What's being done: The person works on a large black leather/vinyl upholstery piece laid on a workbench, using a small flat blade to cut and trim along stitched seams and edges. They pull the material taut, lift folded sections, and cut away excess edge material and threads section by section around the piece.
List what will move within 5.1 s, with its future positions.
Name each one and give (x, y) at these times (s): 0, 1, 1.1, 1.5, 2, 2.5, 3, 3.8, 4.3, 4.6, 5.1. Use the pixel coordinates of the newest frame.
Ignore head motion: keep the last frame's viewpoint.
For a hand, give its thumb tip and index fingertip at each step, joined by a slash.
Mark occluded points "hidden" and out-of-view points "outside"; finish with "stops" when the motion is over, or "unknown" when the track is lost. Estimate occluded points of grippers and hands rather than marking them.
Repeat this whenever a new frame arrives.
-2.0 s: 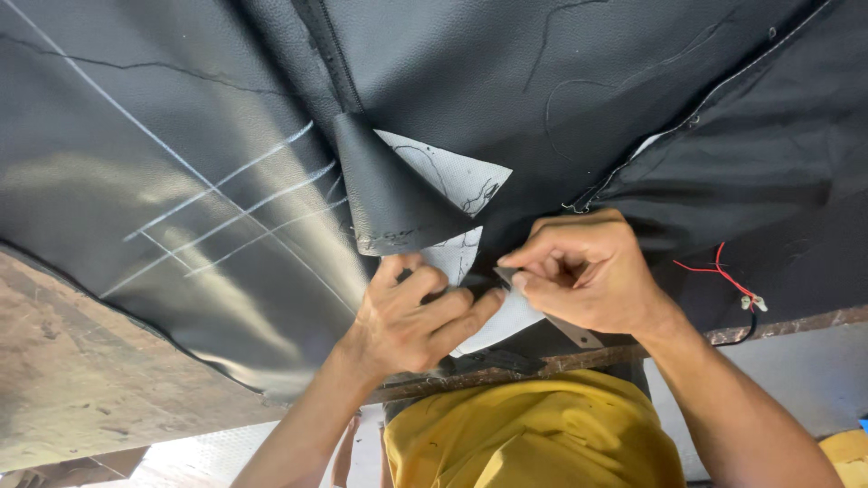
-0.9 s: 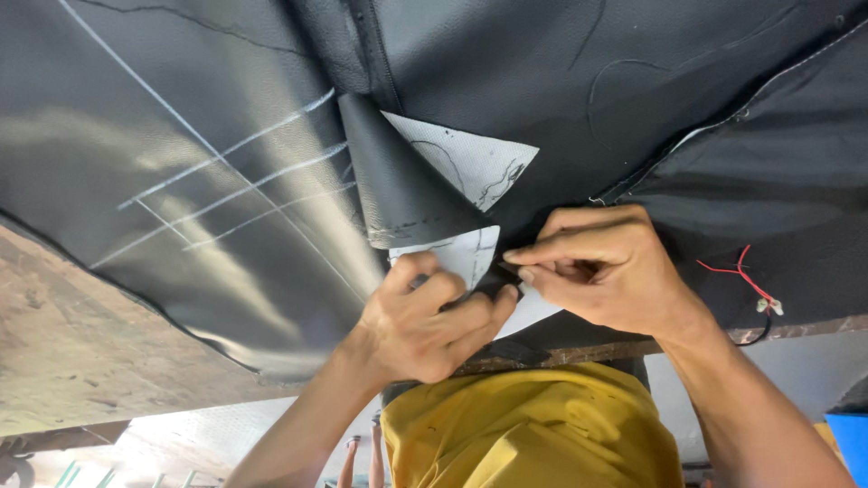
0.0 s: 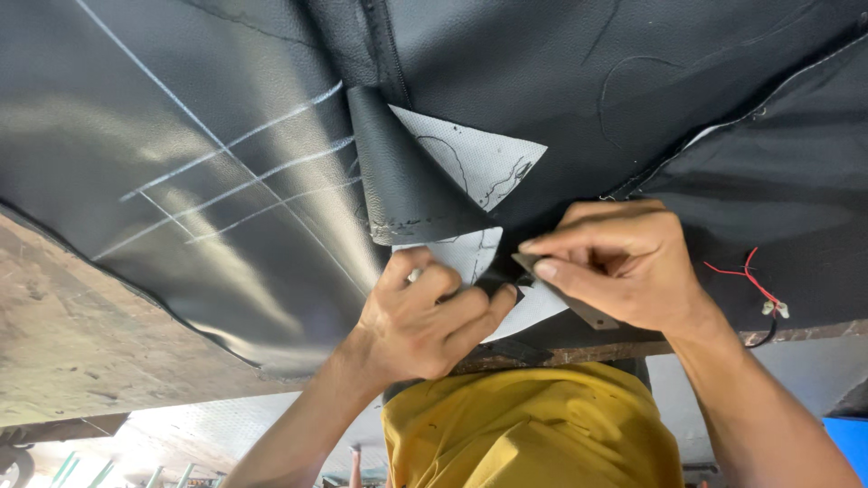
small flat metal blade: (564, 293) (521, 279) (521, 279) (527, 273) (518, 282) (503, 273) (559, 307) (553, 312) (505, 292) (497, 287) (576, 316)
black vinyl upholstery panel with white backing: (429, 202) (434, 213) (433, 213) (434, 215) (432, 216) (428, 218) (422, 216) (435, 224) (438, 230) stops
left hand: (486, 320)/(513, 289) (493, 325)/(521, 291) (493, 324)/(518, 291) (484, 332)/(514, 297) (484, 321)/(510, 294) (476, 327)/(499, 299) (468, 322)/(484, 300) (485, 321)/(507, 295) (492, 323)/(499, 306) (487, 325)/(496, 308) (473, 331)/(490, 307)
right hand: (542, 266)/(529, 246) (536, 282)/(521, 266) (536, 283)/(521, 267) (537, 276)/(525, 253) (529, 281)/(521, 262) (517, 281)/(505, 256) (539, 274)/(532, 257) (531, 281)/(524, 264) (514, 296)/(504, 281) (508, 290)/(496, 276) (558, 284)/(546, 269)

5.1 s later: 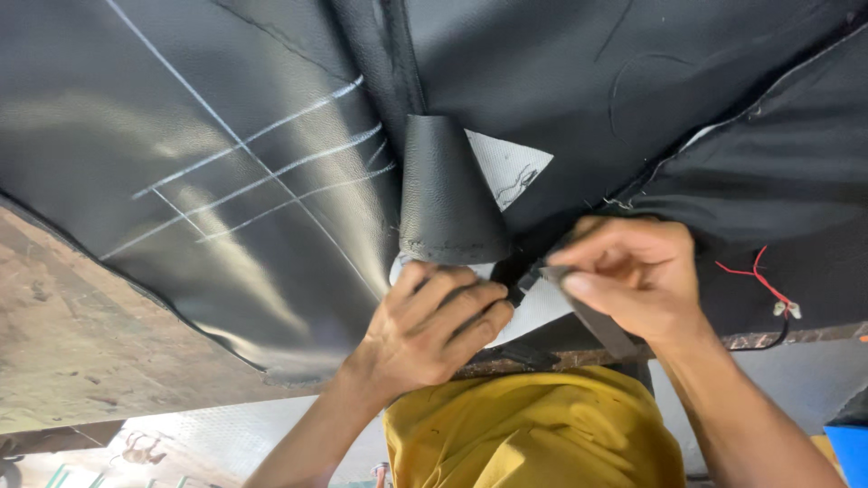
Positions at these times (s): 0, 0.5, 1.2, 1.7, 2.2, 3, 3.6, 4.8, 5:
small flat metal blade: (591, 313) (515, 296) (507, 299) (505, 301) (581, 318) (581, 329) (553, 317) (510, 305) (507, 307)
black vinyl upholstery panel with white backing: (453, 228) (457, 228) (456, 228) (456, 230) (456, 233) (453, 247) stops
left hand: (487, 328)/(505, 304) (479, 330)/(499, 301) (481, 331)/(497, 306) (483, 333)/(497, 312) (485, 330)/(505, 300) (484, 344)/(500, 310) (481, 342)/(490, 315) (478, 349)/(487, 326) (477, 351)/(485, 326)
right hand: (572, 281)/(560, 265) (524, 297)/(517, 280) (518, 302)/(507, 288) (517, 304)/(503, 286) (562, 290)/(551, 274) (553, 297)/(543, 280) (524, 296)/(510, 290) (518, 301)/(502, 292) (514, 305)/(497, 293)

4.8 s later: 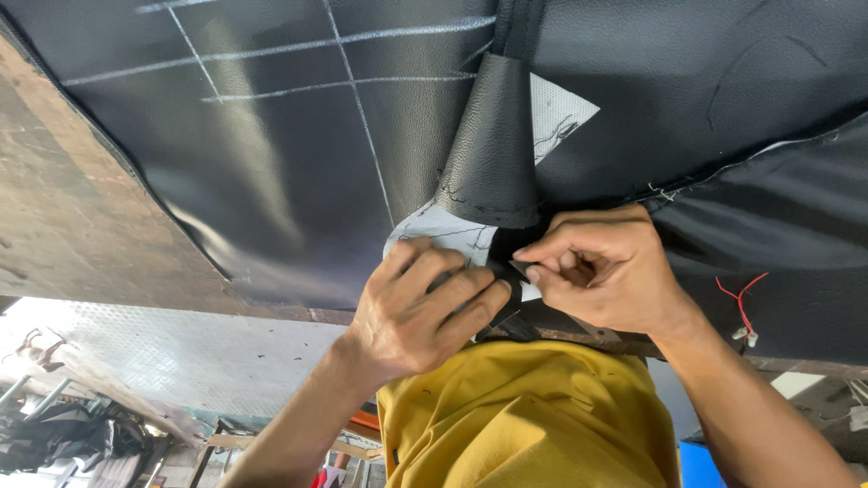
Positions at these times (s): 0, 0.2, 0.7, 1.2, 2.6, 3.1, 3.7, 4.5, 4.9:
small flat metal blade: (523, 271) (521, 272) (588, 290) (526, 269) (532, 296) (530, 297) (497, 268) (497, 278) (552, 301)
black vinyl upholstery panel with white backing: (488, 192) (489, 192) (490, 189) (498, 191) (503, 190) (502, 191) (503, 192) (502, 194) (505, 187)
left hand: (487, 307)/(504, 285) (486, 308)/(503, 285) (494, 291)/(523, 271) (494, 303)/(509, 283) (484, 312)/(501, 292) (484, 309)/(499, 292) (490, 308)/(499, 294) (476, 310)/(490, 292) (476, 300)/(489, 281)
right hand: (531, 270)/(522, 256) (528, 272)/(517, 256) (568, 257)/(559, 241) (536, 270)/(528, 255) (514, 269)/(506, 249) (515, 270)/(503, 248) (510, 273)/(500, 253) (507, 280)/(497, 263) (529, 271)/(521, 249)

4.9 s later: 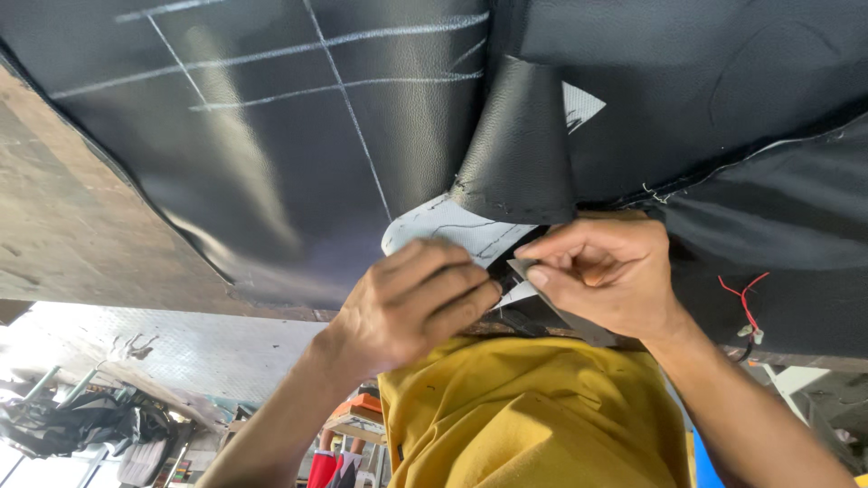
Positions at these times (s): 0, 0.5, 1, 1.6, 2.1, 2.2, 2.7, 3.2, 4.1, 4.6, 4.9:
small flat metal blade: (562, 304) (589, 292) (562, 261) (557, 268) (561, 271) (559, 270) (558, 268) (552, 267) (501, 234) (598, 262) (598, 246)
black vinyl upholstery panel with white backing: (511, 188) (523, 170) (532, 115) stops
left hand: (483, 305)/(496, 287) (468, 273)/(504, 257) (484, 258)/(513, 236) (474, 269)/(503, 235) (474, 267)/(499, 236) (475, 266)/(501, 234) (477, 268)/(499, 241) (472, 273)/(494, 245) (468, 279)/(492, 250) (464, 246)/(500, 212) (459, 236)/(482, 215)
right hand: (537, 273)/(528, 251) (578, 262)/(577, 244) (541, 219)/(541, 202) (528, 231)/(522, 216) (527, 230)/(521, 211) (526, 235)/(519, 214) (525, 230)/(516, 208) (520, 227)/(510, 205) (514, 233)/(501, 212) (568, 224)/(565, 210) (595, 211)/(581, 193)

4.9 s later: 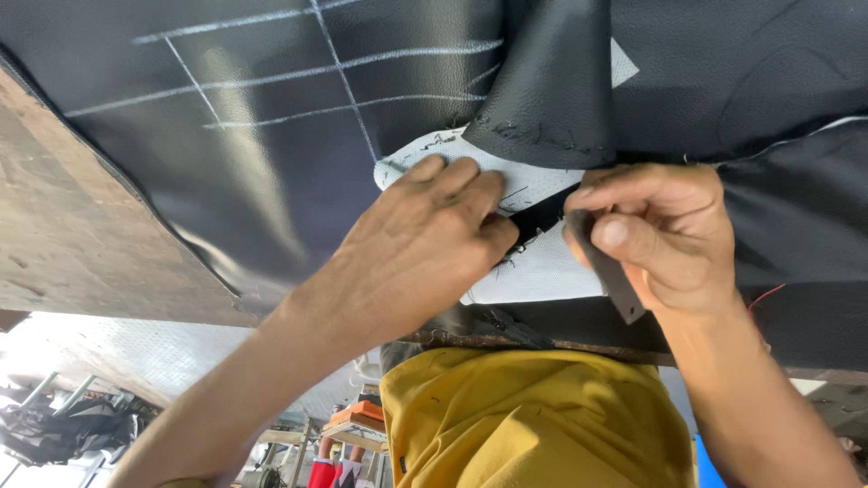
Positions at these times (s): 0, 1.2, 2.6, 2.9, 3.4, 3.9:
small flat metal blade: (605, 266) (559, 301) (557, 293) (583, 287) (597, 286) (579, 289)
black vinyl upholstery panel with white backing: (541, 130) (512, 158) (507, 159) (492, 181) (512, 171) (510, 171)
left hand: (464, 254)/(488, 233) (476, 294)/(497, 272) (468, 271)/(495, 257) (496, 285)/(518, 269) (508, 305)/(523, 261) (498, 284)/(501, 254)
right hand: (602, 231)/(588, 213) (527, 257)/(519, 244) (532, 252)/(525, 230) (561, 242)/(558, 225) (584, 244)/(580, 231) (558, 246)/(553, 227)

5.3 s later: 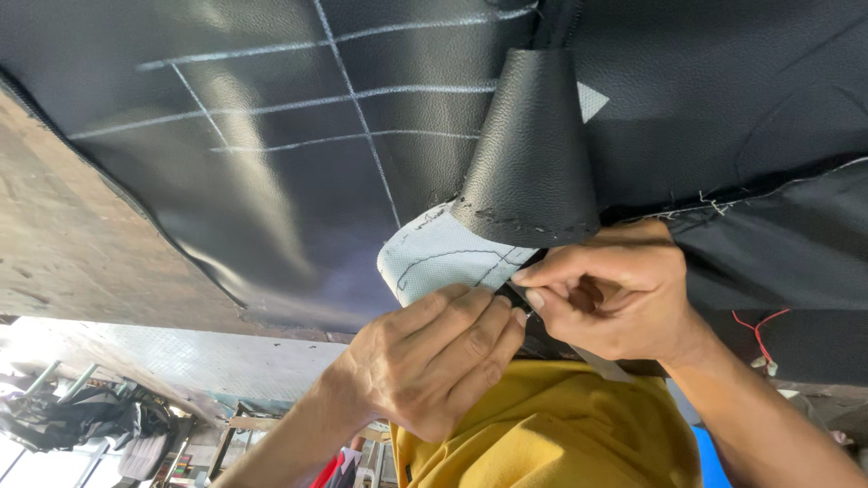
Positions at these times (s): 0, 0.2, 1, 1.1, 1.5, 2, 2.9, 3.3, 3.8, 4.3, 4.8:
small flat metal blade: (570, 338) (568, 337) (585, 324) (585, 324) (586, 327) (580, 335) (574, 340) (591, 343) (592, 339) (620, 329) (603, 337)
black vinyl upholstery panel with white backing: (525, 203) (527, 203) (536, 197) (536, 197) (531, 200) (511, 215) (508, 223) (512, 224) (515, 222) (518, 214) (510, 219)
left hand: (502, 336)/(512, 313) (500, 340)/(514, 316) (496, 320)/(506, 290) (493, 310)/(508, 279) (506, 314)/(509, 284) (501, 326)/(502, 316) (498, 333)/(504, 345) (494, 341)/(509, 338) (510, 337)/(513, 329) (510, 326)/(529, 288) (519, 336)/(515, 309)
right hand: (532, 288)/(528, 275) (529, 287)/(523, 272) (556, 275)/(548, 258) (560, 276)/(552, 257) (556, 275)/(549, 258) (543, 283)/(536, 270) (536, 292)/(524, 280) (548, 300)/(536, 289) (551, 294)/(542, 282) (587, 286)/(577, 271) (563, 282)/(554, 275)

